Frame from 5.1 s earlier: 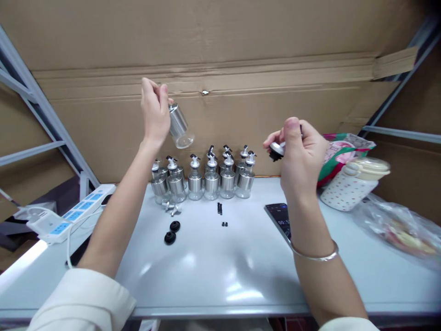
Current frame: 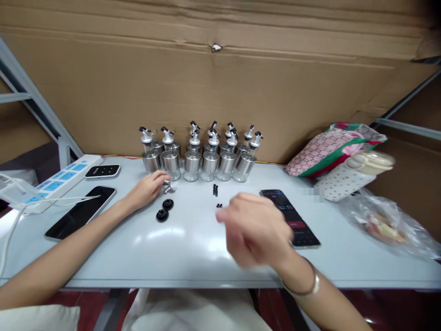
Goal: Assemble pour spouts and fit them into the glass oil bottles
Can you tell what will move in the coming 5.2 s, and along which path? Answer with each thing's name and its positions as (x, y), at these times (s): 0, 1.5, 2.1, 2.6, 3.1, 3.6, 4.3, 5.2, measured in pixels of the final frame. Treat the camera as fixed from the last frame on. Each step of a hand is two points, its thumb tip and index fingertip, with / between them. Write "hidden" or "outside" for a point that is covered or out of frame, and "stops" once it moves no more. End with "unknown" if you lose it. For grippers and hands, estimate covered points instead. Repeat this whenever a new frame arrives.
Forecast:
silver spout body: (167, 185) (196, 215) (201, 206) (199, 203) (200, 204) stops
small black nozzle tip: (218, 206) (218, 206) (218, 206) (218, 206) (215, 202) (207, 197) stops
left hand: (162, 184)/(170, 181) (197, 207)/(194, 217) (203, 209)/(206, 211) (202, 204)/(204, 206) stops
right hand: (226, 212)/(209, 213) (202, 211)/(197, 206) (203, 212)/(207, 211) (223, 200)/(220, 203) (218, 202)/(215, 205) (210, 197)/(208, 195) (209, 200)/(207, 200) (209, 197)/(206, 192)

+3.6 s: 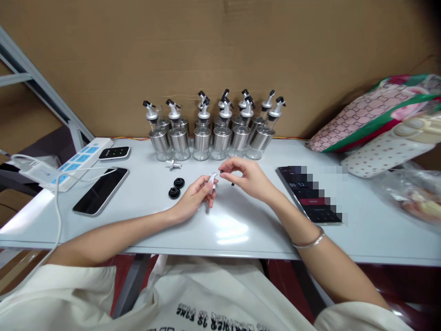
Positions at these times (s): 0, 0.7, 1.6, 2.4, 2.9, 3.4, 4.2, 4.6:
silver spout body: (212, 179) (214, 181) (214, 180) (215, 182) (215, 182) (216, 182) (220, 170) (217, 174)
small black nozzle tip: (220, 172) (221, 175) (221, 174) (222, 178) (223, 176) (228, 172) (231, 164) (229, 167)
round black rubber stopper: (179, 183) (179, 183) (179, 183) (179, 183) (179, 183) (179, 183) (192, 179) (209, 185)
left hand: (214, 182)/(217, 185) (216, 183)/(216, 188) (214, 182)/(216, 186) (216, 185)/(218, 186) (216, 185)/(217, 184) (213, 192)/(211, 181) (195, 182)/(195, 178) (206, 193)/(206, 193)
right hand: (222, 174)/(219, 172) (221, 177)/(218, 177) (221, 173)/(218, 169) (222, 178)/(217, 166) (223, 177)/(228, 168) (227, 170)/(225, 163) (230, 163)/(233, 158) (225, 170)/(226, 160)

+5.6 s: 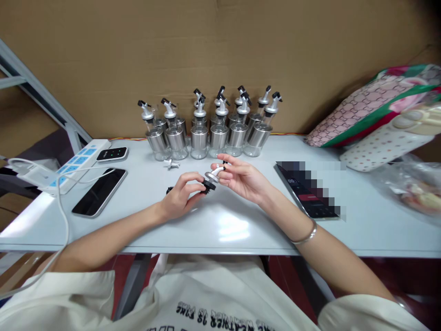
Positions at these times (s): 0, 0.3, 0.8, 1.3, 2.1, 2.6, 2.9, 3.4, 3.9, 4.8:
silver spout body: (214, 175) (214, 175) (213, 178) (213, 179) (212, 181) (212, 183) (211, 183) hidden hidden (205, 198)
round black rubber stopper: (209, 185) (209, 187) (208, 187) (207, 191) (207, 193) (207, 195) (205, 191) (202, 181) (203, 183) (203, 190)
left hand: (201, 193)/(205, 189) (201, 194)/(205, 193) (202, 195)/(205, 193) (206, 200)/(215, 178) (201, 195)/(214, 185) (201, 194)/(214, 186) (202, 194)/(213, 181) (202, 187)/(208, 174) (203, 189)/(208, 178) (202, 196)/(209, 187)
right hand: (222, 168)/(220, 157) (223, 168)/(220, 157) (221, 171)/(216, 160) (217, 174)/(213, 165) (215, 176)/(210, 168) (214, 176)/(210, 169) (214, 176)/(211, 170) (207, 185)/(205, 179) (208, 190)/(202, 180) (209, 198)/(207, 191)

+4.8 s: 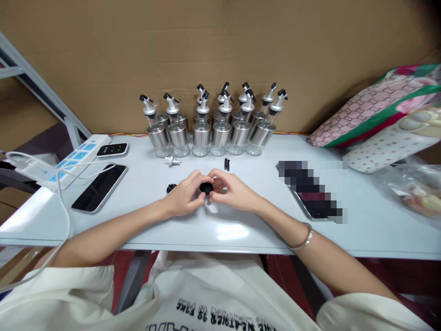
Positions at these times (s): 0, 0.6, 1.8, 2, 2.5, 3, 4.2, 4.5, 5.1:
silver spout body: (207, 196) (208, 200) (207, 190) (207, 191) (207, 193) (207, 179) (211, 179) (212, 181) (205, 182)
black spout lever cap: (228, 165) (228, 165) (228, 165) (228, 165) (228, 165) (228, 165) (238, 164) (237, 164) (214, 170)
left hand: (204, 194)/(212, 185) (202, 200)/(206, 183) (203, 189)/(205, 181) (203, 190)/(205, 182) (204, 192)/(207, 183) (209, 191)/(210, 178) (206, 195)/(218, 187) (208, 197)/(218, 188) (204, 193)/(208, 168)
right hand: (211, 196)/(209, 188) (211, 200)/(209, 193) (208, 189)/(211, 185) (207, 188)/(209, 187) (209, 189)/(210, 188) (211, 190)/(218, 182) (241, 169)/(240, 169) (241, 168)/(243, 169) (220, 174)/(225, 174)

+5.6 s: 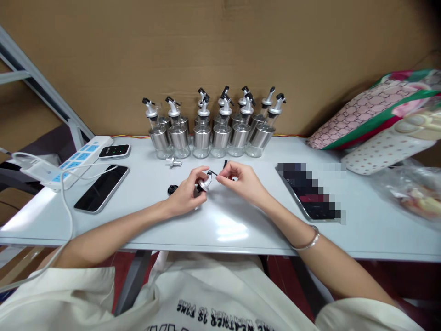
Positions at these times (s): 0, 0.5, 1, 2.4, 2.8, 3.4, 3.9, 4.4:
silver spout body: (205, 183) (205, 183) (206, 184) (206, 188) (205, 192) (207, 199) (206, 198) (211, 194)
black spout lever cap: (212, 172) (212, 172) (211, 174) (212, 179) (212, 183) (215, 192) (212, 189) (209, 183)
left hand: (204, 193)/(209, 169) (204, 192)/(208, 168) (205, 192)/(211, 167) (201, 196)/(213, 177) (200, 199)/(213, 180) (205, 205)/(218, 187) (207, 205)/(214, 184) (217, 205)/(214, 179)
right hand: (218, 178)/(224, 180) (217, 178)/(223, 181) (213, 183)/(220, 184) (212, 188)/(217, 192) (210, 194)/(218, 194) (214, 205)/(205, 197) (209, 196)/(207, 198) (209, 187)/(204, 197)

